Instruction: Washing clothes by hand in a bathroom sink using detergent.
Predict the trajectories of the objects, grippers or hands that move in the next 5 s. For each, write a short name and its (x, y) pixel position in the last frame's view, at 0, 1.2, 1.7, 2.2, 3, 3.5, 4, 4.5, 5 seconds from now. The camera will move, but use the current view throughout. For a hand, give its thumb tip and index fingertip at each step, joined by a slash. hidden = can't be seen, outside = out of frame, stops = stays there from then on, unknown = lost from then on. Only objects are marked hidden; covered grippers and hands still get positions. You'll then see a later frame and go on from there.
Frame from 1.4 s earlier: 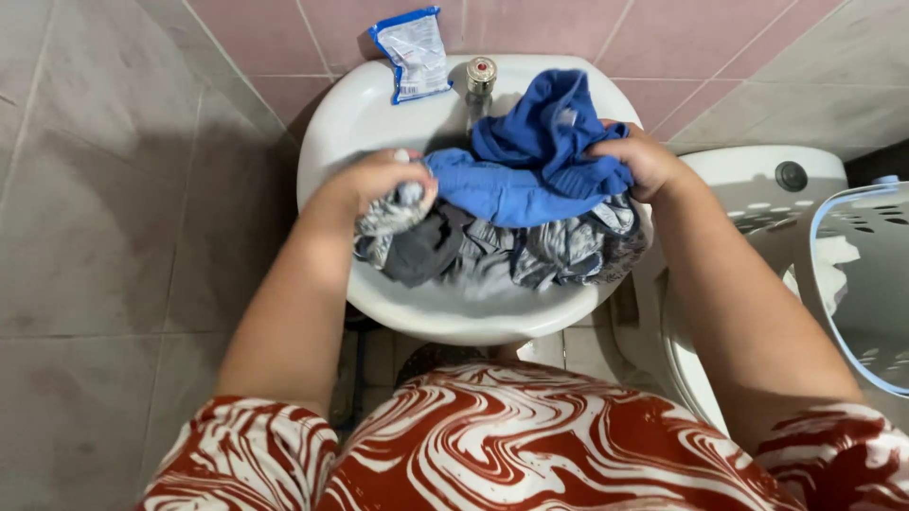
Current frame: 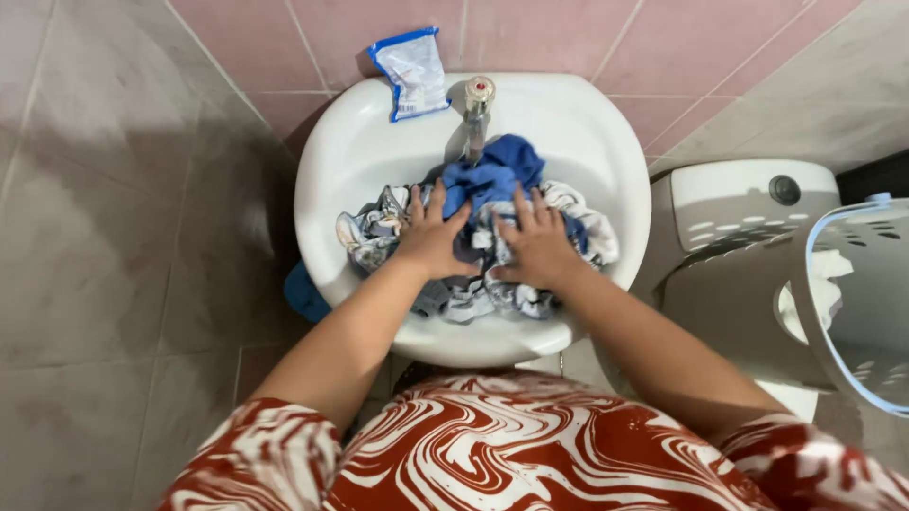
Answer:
blue garment: (491, 173) (398, 207) (429, 200) (387, 213) (393, 203) (409, 195) (363, 213) stops
white and navy floral garment: (514, 248) (487, 276) (509, 269) (489, 221) (492, 244) stops
dark gray garment: (443, 284) (432, 290) (458, 300) (458, 300) (458, 300) (458, 300) (427, 261) (391, 229) (391, 229)
left hand: (475, 282)/(470, 206) (418, 261)/(374, 247) (422, 252)/(416, 223) (458, 206)/(433, 194) (474, 261)/(453, 196) (412, 211)/(404, 183) (468, 320)/(483, 288) (465, 246)/(488, 252) (443, 243)/(472, 256)
right hand: (497, 276)/(491, 207) (455, 250)/(430, 210) (509, 227)/(505, 198) (496, 233)/(502, 195) (474, 241)/(462, 196) (479, 161)/(472, 170) (471, 154)/(465, 156) (476, 167)/(469, 171) (466, 172)/(456, 179)

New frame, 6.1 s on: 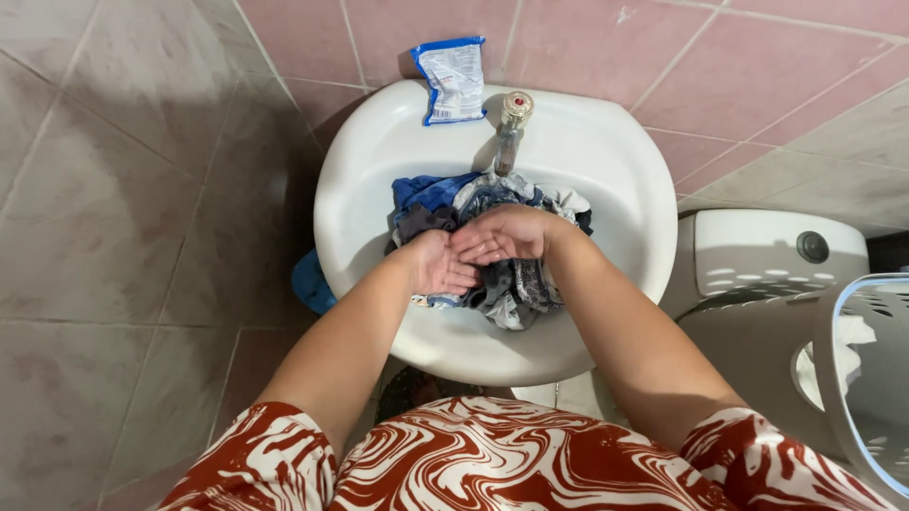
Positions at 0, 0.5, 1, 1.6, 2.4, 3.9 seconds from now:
blue and white detergent sachet: (453, 81) (453, 81) (453, 81) (453, 81) (492, 129) (557, 233)
white and navy floral garment: (514, 213) (514, 213) (514, 213) (542, 253) (551, 274) (551, 274)
left hand: (453, 236)/(476, 267) (458, 240)/(484, 260) (459, 220)/(494, 256) (474, 248)/(462, 250) (467, 110)/(463, 108) (550, 200)/(556, 204)
right hand: (471, 220)/(457, 231) (496, 178)/(489, 174) (507, 177)/(496, 174) (521, 215)/(513, 211) (564, 217)/(561, 214) (567, 216)/(561, 216)

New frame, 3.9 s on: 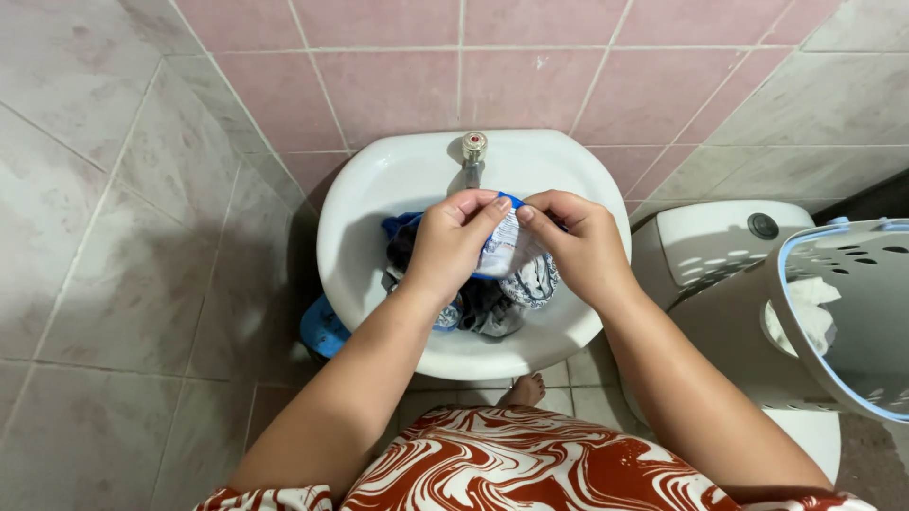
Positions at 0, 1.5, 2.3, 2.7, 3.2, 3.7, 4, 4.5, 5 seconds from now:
blue and white detergent sachet: (498, 237) outside outside outside outside outside outside outside outside
left hand: (503, 203)/(512, 204) (901, 425)/(899, 433) outside outside outside outside outside outside outside
right hand: (523, 214)/(520, 214) outside outside outside outside outside outside outside outside

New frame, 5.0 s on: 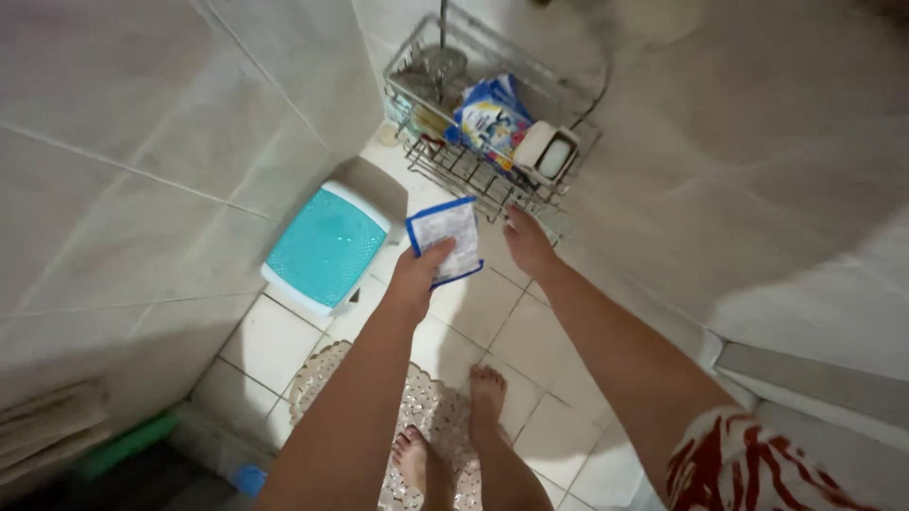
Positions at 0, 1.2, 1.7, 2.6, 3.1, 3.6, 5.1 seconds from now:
blue and white detergent sachet: (446, 241) (426, 238) (147, 303) hidden hidden hidden (422, 238)
blue-handled scissors: hidden (506, 238) (444, 250) hidden hidden (744, 467) hidden
left hand: (449, 243)/(452, 235) (429, 234)/(432, 225) (107, 301)/(196, 253) unknown
right hand: (511, 223)/(510, 204) (520, 256)/(517, 249) (543, 285)/(485, 272) unknown

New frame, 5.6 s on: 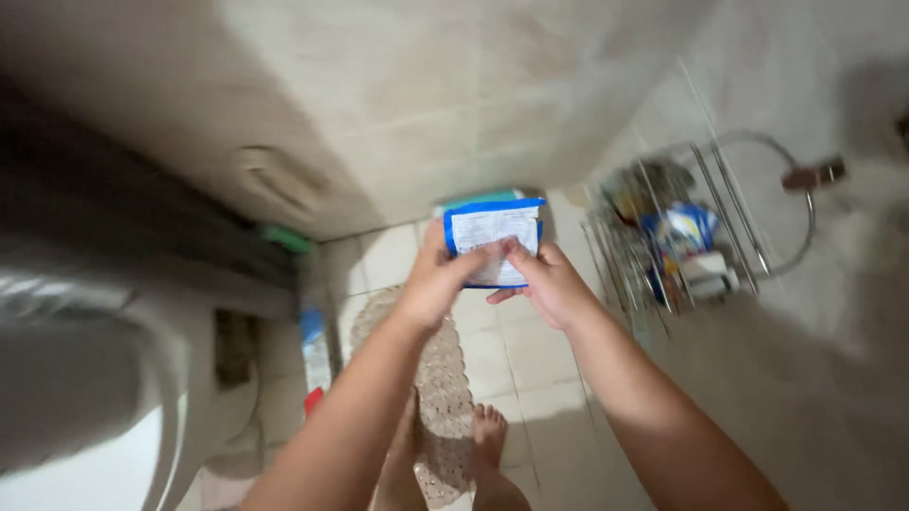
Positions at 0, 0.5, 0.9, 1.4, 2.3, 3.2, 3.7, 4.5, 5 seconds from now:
blue and white detergent sachet: (494, 243) outside outside outside outside outside outside hidden hidden
left hand: (486, 242)/(478, 218) (74, 419)/(95, 410) outside outside outside outside outside outside outside
right hand: (513, 241)/(490, 240) (190, 405)/(202, 407) outside outside outside outside outside outside outside

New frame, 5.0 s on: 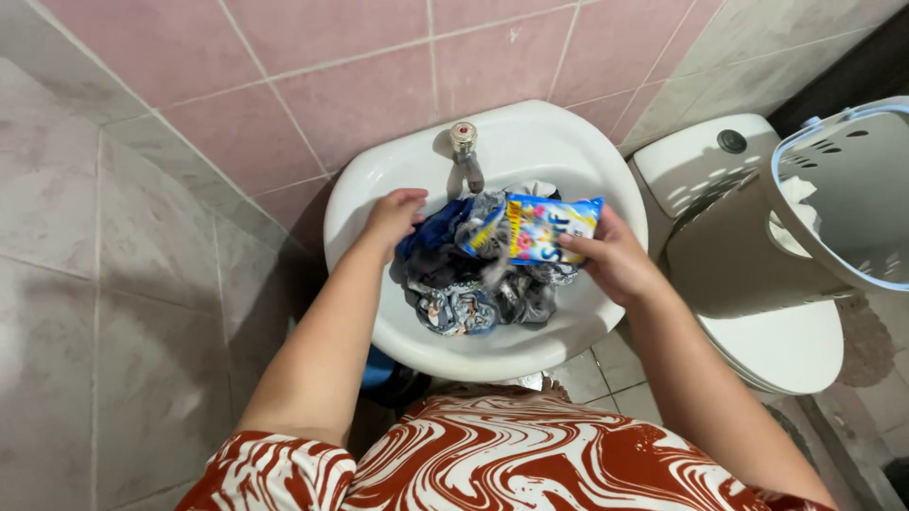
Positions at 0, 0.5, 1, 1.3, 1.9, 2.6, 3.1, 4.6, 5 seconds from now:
blue and white detergent sachet: (551, 230) (596, 177) (559, 223) (472, 221) (364, 170) (385, 140) stops
white and navy floral garment: (490, 227) (490, 227) (490, 227) (490, 227) (490, 227) (490, 227) (490, 227) (422, 226) (394, 224)
left hand: (421, 201)/(427, 195) (423, 206)/(429, 202) (461, 219)/(467, 200) (446, 217)/(455, 206) (360, 176)/(354, 181) (465, 262)/(458, 226) (454, 262)/(454, 243) (449, 264)/(440, 267) (444, 261)/(419, 233)
right hand: (561, 240)/(567, 209) (600, 190)/(612, 159) (581, 225)/(558, 221) (488, 207)/(457, 231) (477, 197)/(458, 215) (467, 254)/(473, 214) (484, 214)/(472, 217) (489, 264)/(486, 252) (436, 240)/(435, 242)

